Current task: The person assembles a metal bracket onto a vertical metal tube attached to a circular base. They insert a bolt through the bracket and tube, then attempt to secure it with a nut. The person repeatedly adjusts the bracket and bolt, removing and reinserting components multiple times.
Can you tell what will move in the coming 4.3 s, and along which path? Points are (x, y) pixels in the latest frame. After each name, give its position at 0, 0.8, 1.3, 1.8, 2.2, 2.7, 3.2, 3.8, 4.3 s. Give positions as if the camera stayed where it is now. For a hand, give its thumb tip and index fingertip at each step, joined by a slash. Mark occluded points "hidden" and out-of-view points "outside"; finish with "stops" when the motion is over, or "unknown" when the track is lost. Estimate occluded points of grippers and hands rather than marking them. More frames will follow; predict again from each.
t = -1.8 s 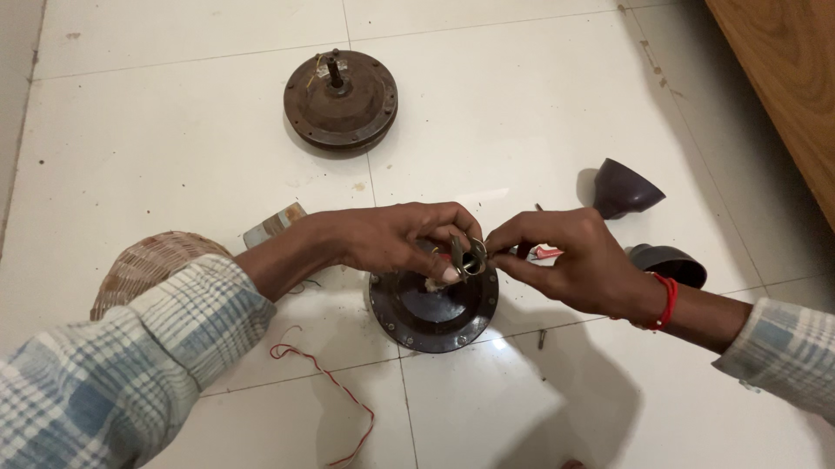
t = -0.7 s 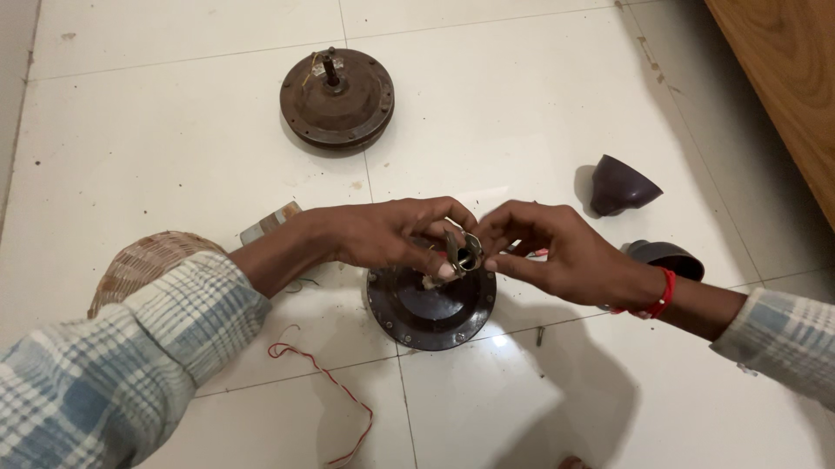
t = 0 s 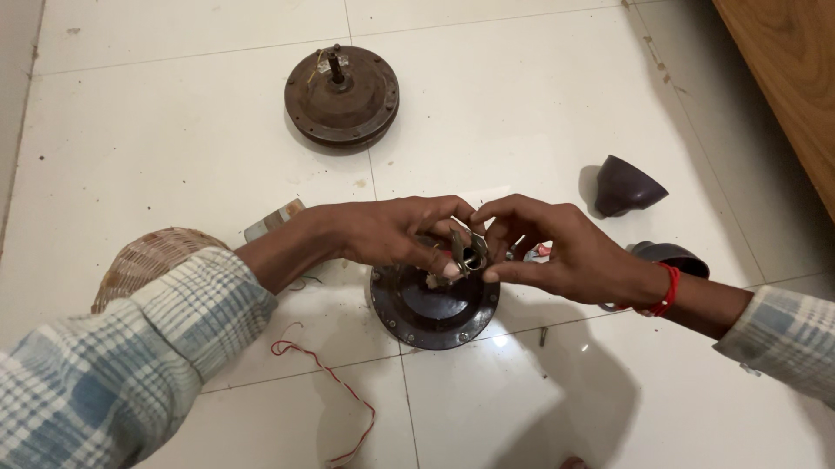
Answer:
left hand: (456, 278)/(477, 241) (458, 263)/(454, 234) (455, 260)/(450, 258) (451, 264)/(447, 239) (449, 263)/(444, 228) stops
right hand: (491, 271)/(480, 239) (492, 253)/(486, 246) (491, 252)/(489, 258) (491, 245)/(491, 265) (500, 225)/(494, 254) (499, 237)/(489, 256) (510, 204)/(503, 262) (513, 202)/(499, 257) (505, 213)/(501, 272)

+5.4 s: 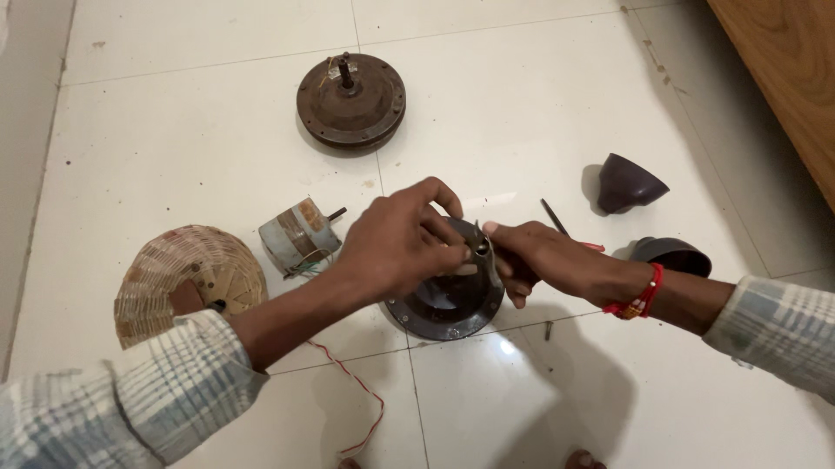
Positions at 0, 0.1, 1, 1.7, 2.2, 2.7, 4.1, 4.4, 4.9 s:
metal bracket plate: (493, 267) (493, 263) (500, 255) (489, 224) (491, 227) (493, 232) (491, 232) (487, 232) (484, 229)
left hand: (458, 259)/(451, 220) (456, 257)/(449, 221) (458, 260)/(453, 221) (456, 254)/(459, 236) (452, 256)/(480, 218) stops
right hand: (488, 227)/(511, 271) (498, 223)/(509, 272) (491, 228)/(515, 266) (498, 229)/(507, 271) (497, 242)/(499, 274) (498, 230)/(517, 269) (499, 245)/(502, 260) (497, 245)/(503, 266) (491, 235)/(496, 262)

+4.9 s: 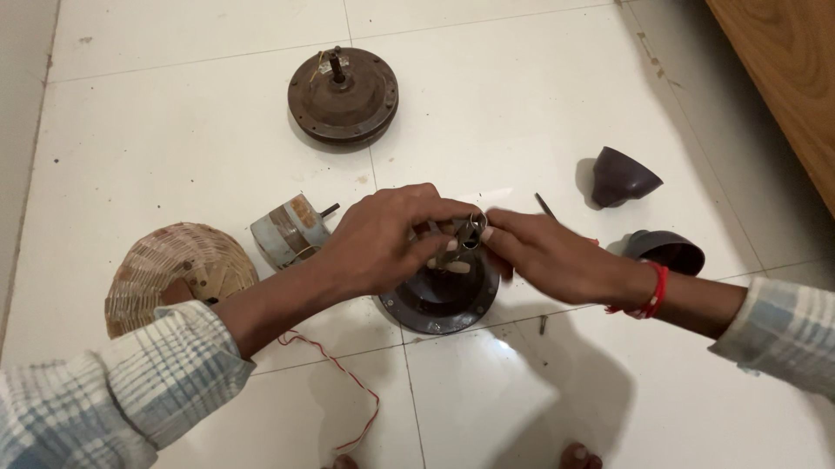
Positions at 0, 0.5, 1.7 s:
metal bracket plate: (466, 231) (466, 232) (458, 213)
metal bracket plate: (479, 224) (479, 227) (471, 206)
left hand: (444, 244)/(474, 219) (442, 246)/(472, 220) (440, 228)/(465, 198)

